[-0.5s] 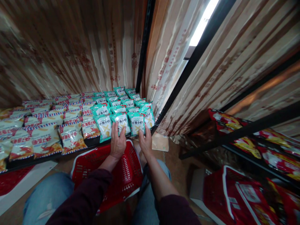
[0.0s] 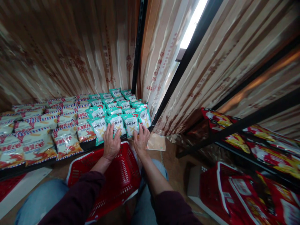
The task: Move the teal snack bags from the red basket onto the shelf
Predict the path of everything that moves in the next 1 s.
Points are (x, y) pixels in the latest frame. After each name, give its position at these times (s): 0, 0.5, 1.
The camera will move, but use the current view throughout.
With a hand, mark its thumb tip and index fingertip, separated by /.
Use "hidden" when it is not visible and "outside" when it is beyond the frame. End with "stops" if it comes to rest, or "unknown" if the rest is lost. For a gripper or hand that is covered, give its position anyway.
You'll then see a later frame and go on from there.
right hand: (136, 131)/(139, 124) (135, 131)/(136, 122) (129, 130)/(136, 121)

